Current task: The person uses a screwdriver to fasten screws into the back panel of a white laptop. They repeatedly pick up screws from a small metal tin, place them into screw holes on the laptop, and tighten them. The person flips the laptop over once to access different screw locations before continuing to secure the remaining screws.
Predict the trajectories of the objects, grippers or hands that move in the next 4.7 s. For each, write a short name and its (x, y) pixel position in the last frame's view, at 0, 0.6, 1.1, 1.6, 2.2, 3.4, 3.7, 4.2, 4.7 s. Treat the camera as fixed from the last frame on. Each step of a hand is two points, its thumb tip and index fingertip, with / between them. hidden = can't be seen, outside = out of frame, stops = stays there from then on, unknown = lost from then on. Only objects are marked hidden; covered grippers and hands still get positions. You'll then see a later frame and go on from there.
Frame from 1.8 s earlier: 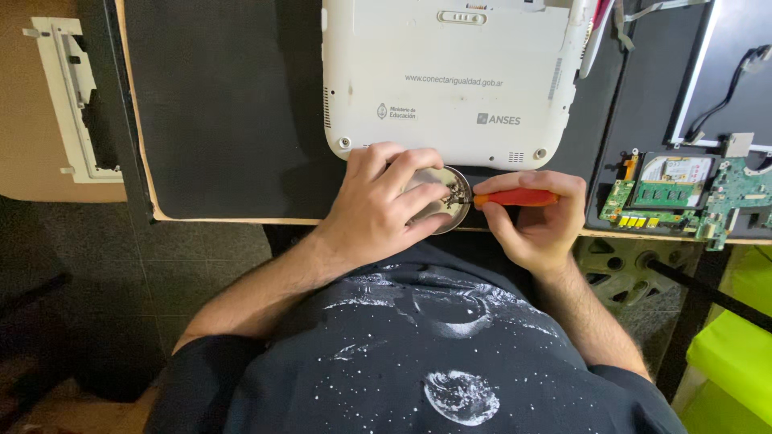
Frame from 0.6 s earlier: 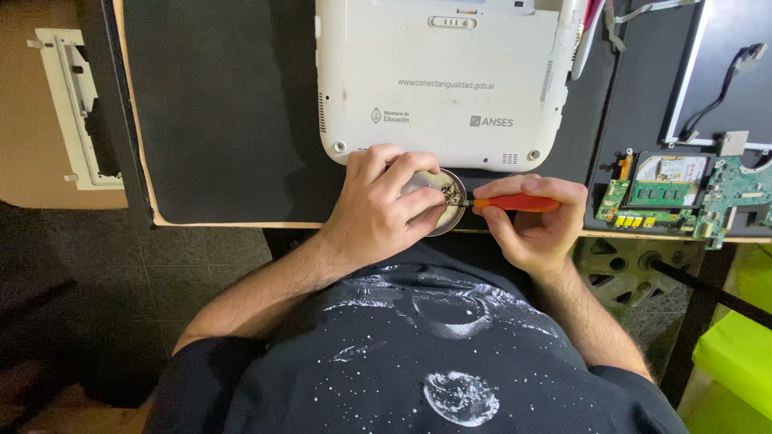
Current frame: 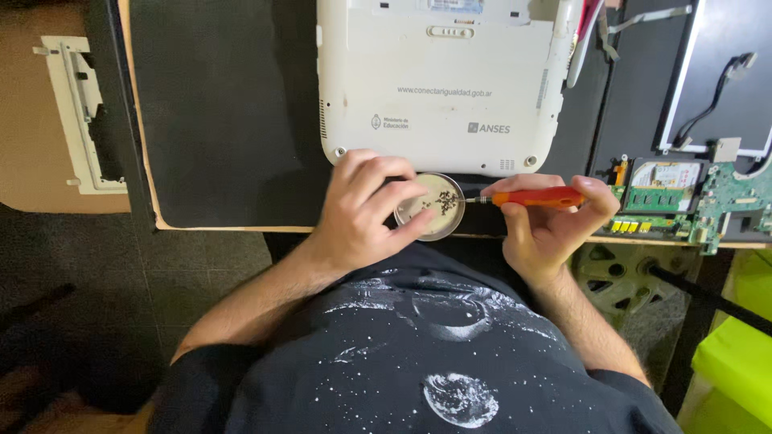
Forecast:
orange-handled screwdriver: (526, 198) (413, 161) (408, 162) (401, 163) (383, 172) (388, 175) stops
tiny dark screw: (460, 200) (373, 166) (371, 166) (371, 166) hidden hidden hidden hidden hidden
left hand: (437, 205)/(423, 195) (385, 205)/(372, 193) (383, 205)/(371, 194) (386, 204)/(372, 194) (384, 177)/(372, 167) (407, 175)/(400, 170) (400, 170)/(397, 170) (402, 172)/(400, 160) (403, 168)/(400, 166)
right hand: (507, 207)/(569, 184) (399, 177)/(431, 142) (396, 174)/(424, 144) (390, 176)/(400, 150) (380, 173)/(383, 172) (367, 193)/(385, 185) (378, 188)/(376, 181) (371, 193)/(383, 185) (372, 185)/(390, 181)

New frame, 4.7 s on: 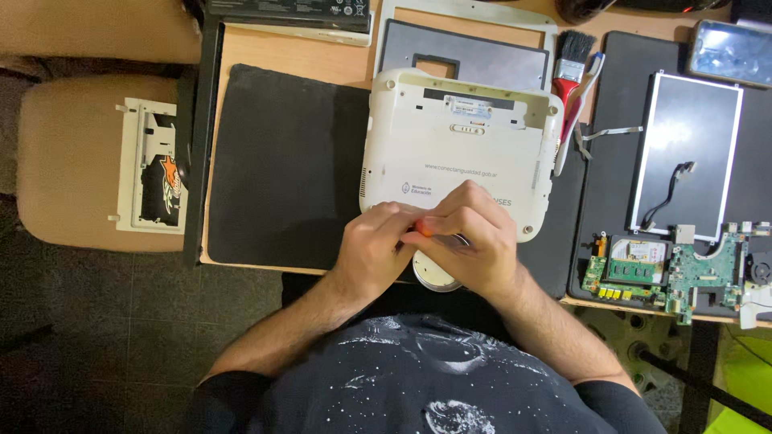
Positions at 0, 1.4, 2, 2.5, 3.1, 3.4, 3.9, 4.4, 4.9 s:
orange-handled screwdriver: (422, 225) (419, 224) (422, 227) (422, 228) (461, 217) (517, 249) (528, 252) (497, 259) (510, 259)
left hand: (431, 221)/(429, 220) (429, 228)/(426, 228) (433, 227)/(427, 221) (430, 225)/(428, 223) (422, 246)/(407, 226) (438, 267)/(425, 263) (458, 304)/(455, 268) (456, 305)/(449, 268) (466, 265)/(453, 248)
right hand: (412, 230)/(427, 227) (418, 236)/(418, 233) (412, 238)/(428, 233) (413, 234)/(422, 234) (441, 226)/(457, 201) (510, 254)/(532, 231) (531, 253)/(546, 237) (483, 260)/(509, 250) (504, 261)/(527, 251)

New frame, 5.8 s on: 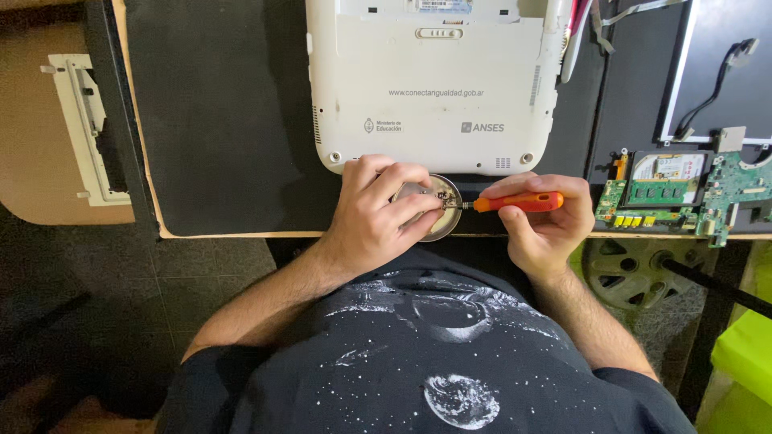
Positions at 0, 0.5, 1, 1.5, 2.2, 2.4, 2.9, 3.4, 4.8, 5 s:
orange-handled screwdriver: (509, 203) (520, 200) (531, 177) (522, 176) (515, 172) (516, 173) (513, 174) stops
tiny dark screw: hidden (456, 201) (478, 166) (474, 166) (473, 165) (475, 166) (475, 166) (475, 166) hidden hidden
left hand: (442, 200)/(435, 205) (451, 208)/(443, 192) (478, 256)/(465, 188) (474, 250)/(464, 186) (475, 245)/(463, 186) (476, 246)/(464, 186) (476, 243)/(465, 186) (475, 244)/(464, 186) (475, 245)/(463, 191) (475, 247)/(462, 192)
right hand: (504, 209)/(534, 191) (513, 208)/(543, 185) (518, 192)/(580, 159) (513, 190)/(570, 156) (499, 183)/(545, 150) (503, 183)/(551, 154) (501, 186)/(540, 154) (497, 186)/(532, 156) (502, 190)/(520, 160) (501, 187)/(525, 160)

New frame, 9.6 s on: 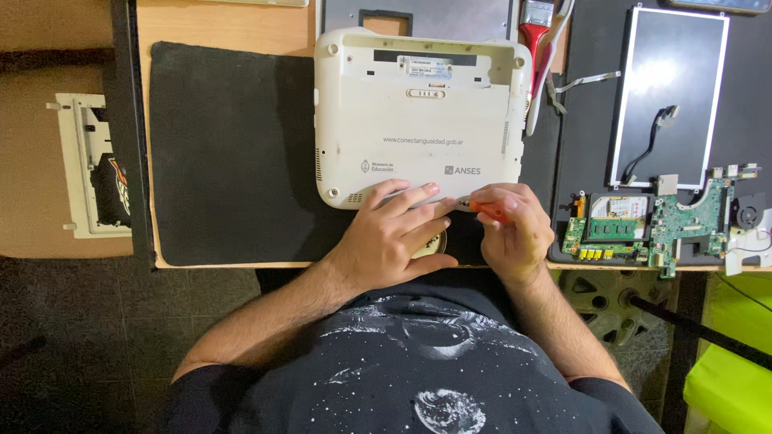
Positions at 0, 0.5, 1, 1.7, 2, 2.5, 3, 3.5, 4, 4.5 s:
left hand: (461, 264)/(445, 225) (461, 263)/(446, 223) (462, 265)/(447, 224) (462, 263)/(446, 223) (462, 265)/(445, 224) (462, 266)/(449, 224) (461, 267)/(448, 224) (461, 268)/(445, 226) (485, 225)/(466, 194) (486, 220)/(482, 201)
right hand: (478, 217)/(497, 195) (480, 218)/(501, 196) (481, 220)/(501, 197) (479, 217)/(498, 195) (476, 217)/(495, 196) (475, 213)/(493, 196) (476, 211)/(500, 206) (474, 209)/(509, 207) (472, 210)/(504, 211) (476, 213)/(502, 209)

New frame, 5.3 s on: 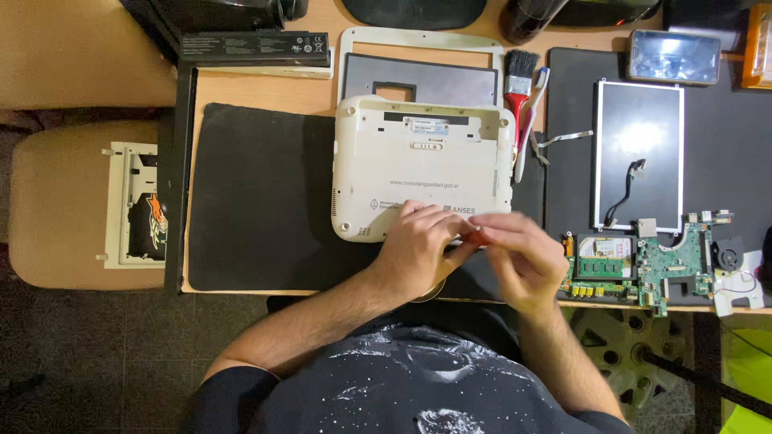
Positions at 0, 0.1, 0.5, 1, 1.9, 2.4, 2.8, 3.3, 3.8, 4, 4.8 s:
orange-handled screwdriver: (475, 237) (474, 240) (474, 243) (479, 242) (472, 240) (479, 238) (478, 241) (490, 252) (312, 212) (278, 213) (231, 207)
small round metal screw tin: hidden hidden hidden hidden hidden hidden hidden hidden (417, 272) (417, 272) (350, 268)
left hand: (479, 243)/(470, 240) (476, 245)/(468, 238) (476, 246)/(469, 244) (486, 248)/(476, 232) (478, 247)/(472, 240) (478, 250)/(473, 240) (467, 249)/(464, 239) (479, 254)/(479, 243) (313, 229)/(304, 219) (290, 224)/(279, 223) (360, 293)/(344, 293)
right hand: (480, 240)/(479, 238) (468, 241)/(476, 241) (467, 248)/(477, 247) (467, 248)/(493, 247) (474, 246)/(480, 248) (468, 246)/(484, 242) (466, 248)/(477, 246) (487, 256)/(502, 256) (447, 286)/(448, 278) (437, 288)/(431, 281) (369, 289)/(364, 287)

